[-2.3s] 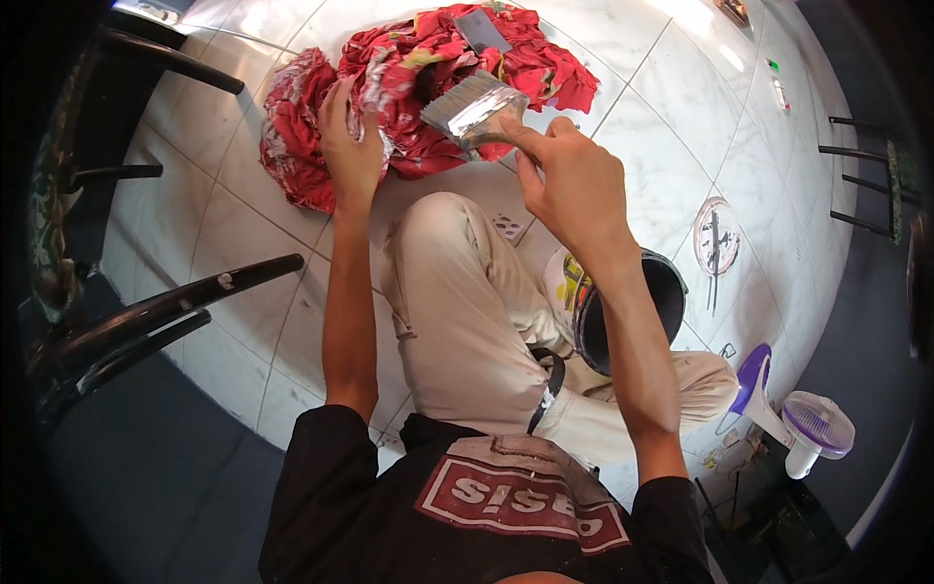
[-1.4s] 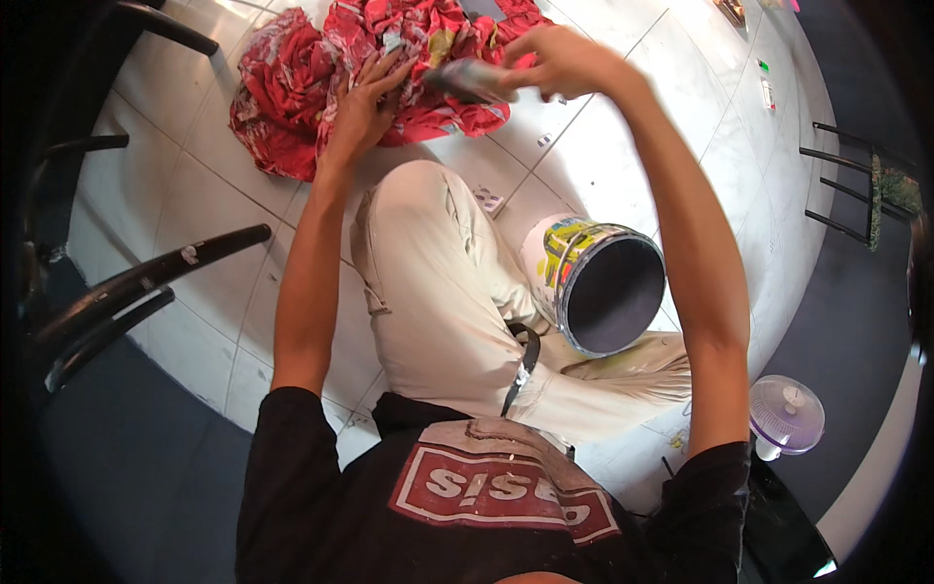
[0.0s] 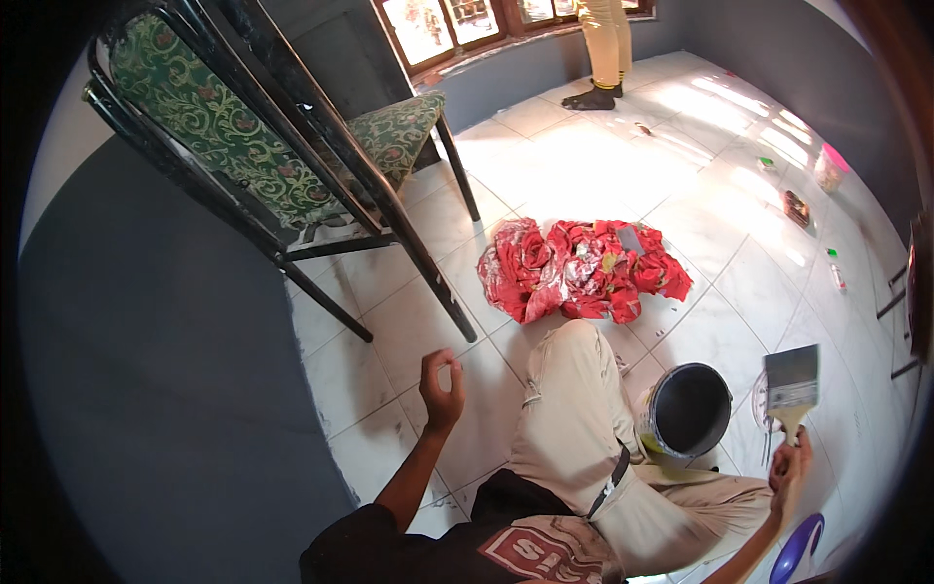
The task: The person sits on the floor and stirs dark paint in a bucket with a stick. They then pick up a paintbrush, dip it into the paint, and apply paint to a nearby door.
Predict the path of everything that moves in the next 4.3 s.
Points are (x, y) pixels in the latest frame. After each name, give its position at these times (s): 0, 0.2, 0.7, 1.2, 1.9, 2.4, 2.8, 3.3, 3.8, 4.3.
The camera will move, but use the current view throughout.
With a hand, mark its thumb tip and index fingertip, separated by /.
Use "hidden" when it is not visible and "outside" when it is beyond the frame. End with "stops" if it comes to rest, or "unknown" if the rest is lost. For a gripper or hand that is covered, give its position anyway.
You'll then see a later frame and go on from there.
wide paintbrush with wooden handle: (791, 394) (843, 436) (806, 376) (829, 422) (737, 408) (740, 372) (757, 514) hidden hidden hidden
bucket of dark paint: (683, 412) (683, 412) (683, 412) (683, 412) (683, 412) (679, 400) (681, 400) (672, 302) (183, 282) (133, 356)
black metal chair with green floral cushions: (285, 168) (285, 168) (285, 168) (285, 168) (285, 168) (285, 168) (285, 168) (285, 168) (285, 168) (276, 121)
left hand: (459, 367)/(454, 358) (460, 436)/(448, 421) (456, 462)/(450, 445) (447, 463)/(439, 444) (466, 408)/(464, 391) (651, 375)/(658, 360) (692, 407)/(686, 402) (724, 341)/(671, 343) (180, 250)/(188, 305) (117, 349)/(121, 351)
right hand: (791, 445)/(792, 428) (829, 492)/(834, 476) (838, 429)/(840, 423) (880, 413)/(877, 402) (717, 368)/(712, 389) (719, 375)/(717, 374) (743, 512)/(745, 510) outside unknown

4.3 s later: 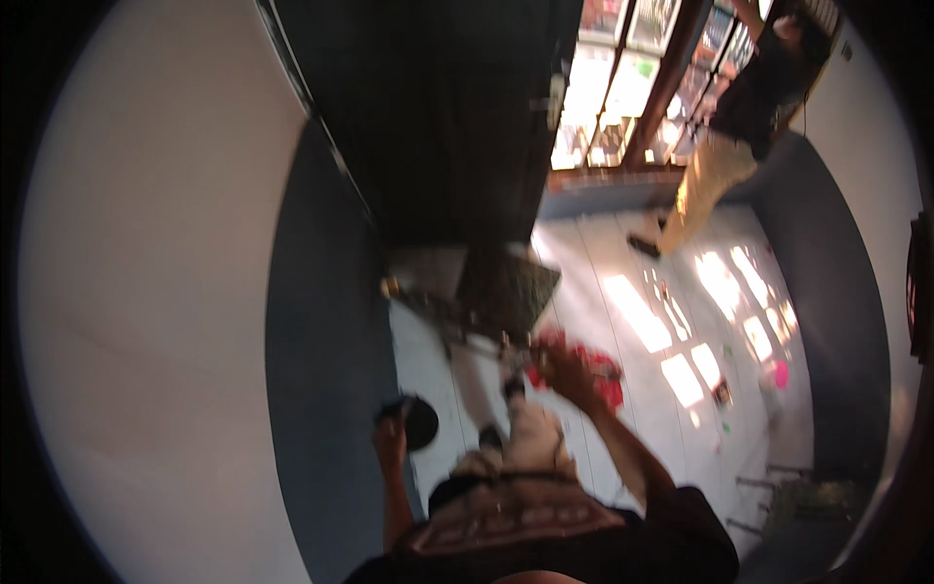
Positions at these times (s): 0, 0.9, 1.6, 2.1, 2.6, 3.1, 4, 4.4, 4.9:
wide paintbrush with wooden handle: (623, 375) (654, 310) (649, 386) (601, 288) (545, 241) (535, 265) (530, 269) (535, 269) (543, 279)
bucket of dark paint: (409, 423) (416, 306) (528, 236) (530, 249) (528, 261) (530, 256) (525, 248) stops
black metal chair with green floral cushions: (489, 310) (535, 318) (540, 304) stops
left hand: (397, 420)/(394, 419) (400, 304)/(391, 317) (524, 244)/(516, 247) (530, 252)/(525, 253) (522, 242)/(520, 246) stops
right hand: (536, 367)/(533, 348) (639, 305)/(642, 291) (669, 352)/(673, 357) (669, 273)/(656, 265) (542, 241)/(544, 253) (533, 266)/(537, 271) (529, 264)/(532, 272) (539, 269)/(540, 277) (553, 279)/(552, 286)

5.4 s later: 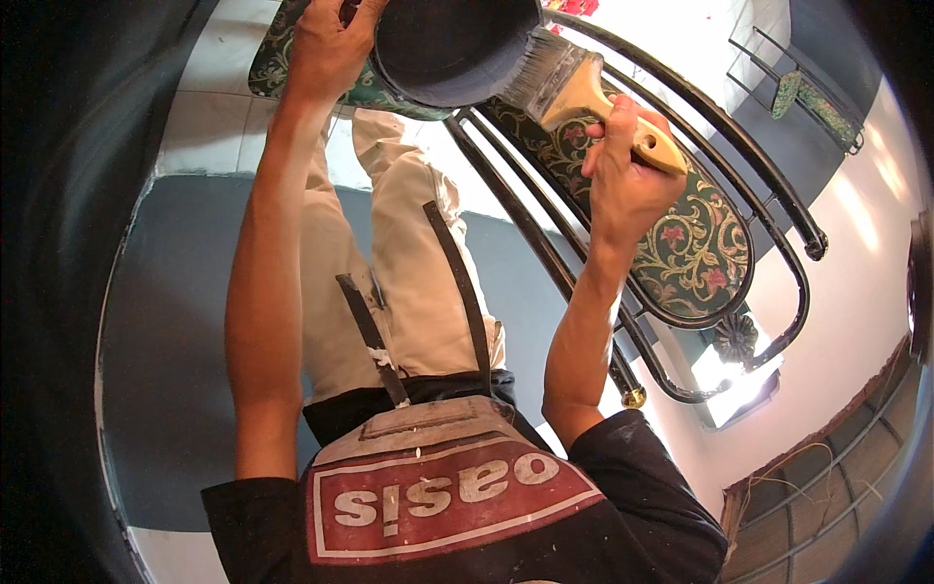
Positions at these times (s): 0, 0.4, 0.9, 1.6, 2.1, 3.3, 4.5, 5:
wide paintbrush with wooden handle: (575, 91) (613, 93) (490, 138) (572, 192) (825, 427) hidden hidden hidden
bucket of dark paint: (452, 38) (453, 38) (476, 40) (464, 37) (407, 128) stops
left hand: outside outside outside outside (302, 104)/(289, 97) unknown
right hand: (621, 100)/(608, 107) (653, 133)/(651, 118) (514, 217)/(507, 177) (667, 261)/(623, 219) (814, 433)/(863, 355) unknown

